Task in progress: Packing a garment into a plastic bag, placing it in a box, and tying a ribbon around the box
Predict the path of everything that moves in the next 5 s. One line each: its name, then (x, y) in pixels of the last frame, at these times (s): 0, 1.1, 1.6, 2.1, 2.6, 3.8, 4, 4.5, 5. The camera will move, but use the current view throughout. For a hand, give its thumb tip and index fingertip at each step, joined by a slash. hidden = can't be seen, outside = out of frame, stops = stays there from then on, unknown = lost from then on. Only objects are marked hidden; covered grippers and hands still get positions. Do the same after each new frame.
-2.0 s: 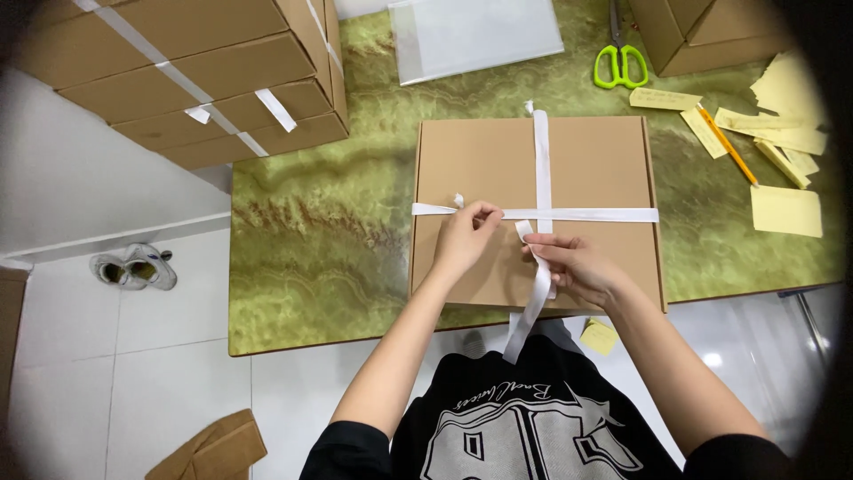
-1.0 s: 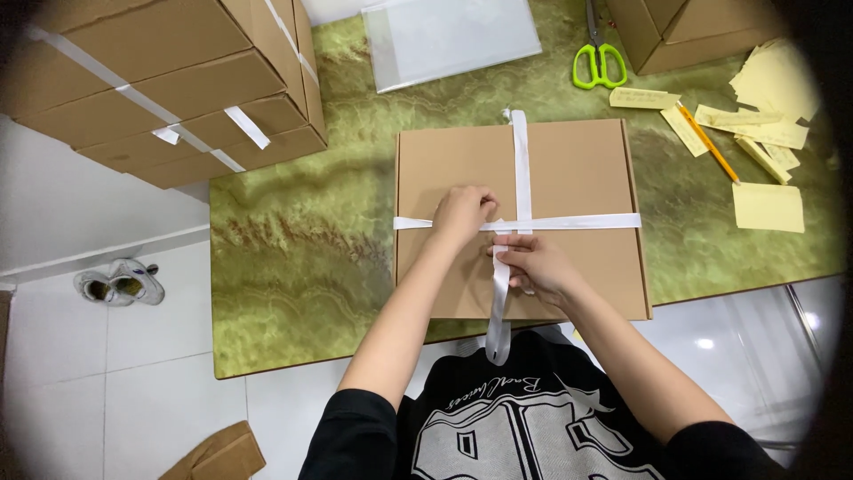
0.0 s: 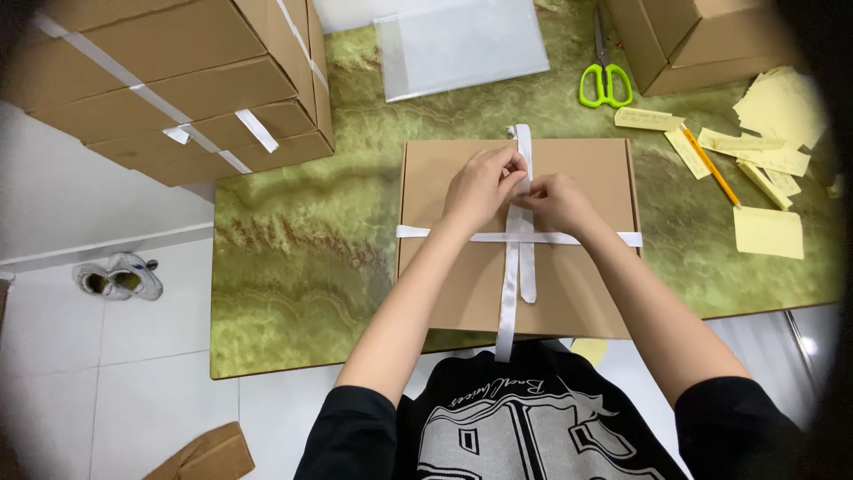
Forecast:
left hand: (524, 175)/(519, 167) (527, 297)/(527, 274) (531, 299)/(534, 296) (515, 287)/(515, 296) (523, 293)/(511, 269) (527, 252)/(524, 248) (529, 244)/(525, 242) (530, 237)/(519, 237) (550, 250)/(529, 245)
right hand: (516, 199)/(518, 194) (509, 176)/(507, 175) (527, 170)/(524, 167) (529, 180)/(527, 182) (528, 181)/(525, 184) (524, 161)/(520, 172) (529, 154)/(526, 163) (532, 162)/(526, 171) (533, 161)/(526, 170)

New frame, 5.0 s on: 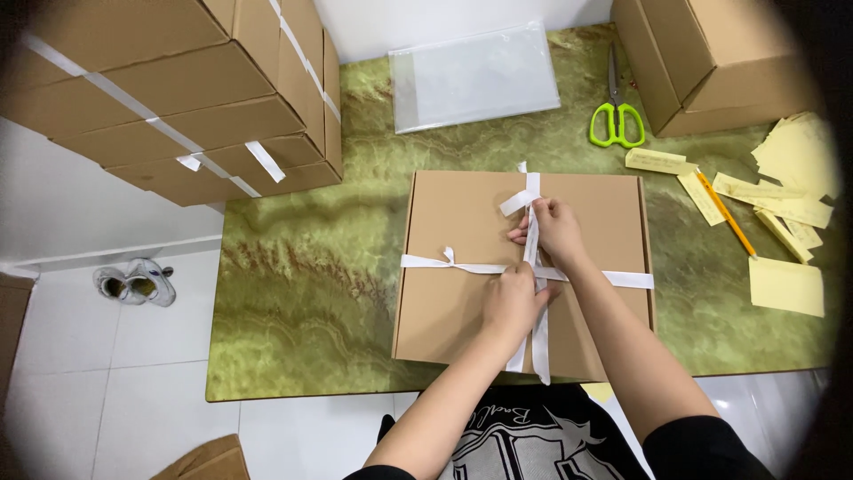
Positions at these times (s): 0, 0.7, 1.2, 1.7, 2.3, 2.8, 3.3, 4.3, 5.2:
white ribbon: (532, 271) (532, 270) (532, 266) (535, 265) (532, 268) (531, 268) (523, 264) (488, 278) (489, 281)
flat brown cardboard box: (526, 271) (526, 271) (526, 271) (526, 271) (526, 271) (526, 271) (526, 271) (495, 276) (489, 276)
left hand: (550, 292)/(528, 286) (552, 303)/(529, 283) (542, 283)/(535, 281) (547, 291)/(533, 277) (532, 286)/(525, 282) (536, 279)/(530, 285) (537, 282)/(531, 291) (471, 282)/(470, 284) (473, 286)/(481, 278)
right hand: (537, 198)/(530, 206) (538, 200)/(532, 207) (541, 200)/(533, 208) (540, 198)/(532, 206) (541, 197)/(536, 203) (543, 197)/(538, 204) (512, 182)/(511, 188) (521, 238)/(516, 246) (528, 292)/(526, 307)

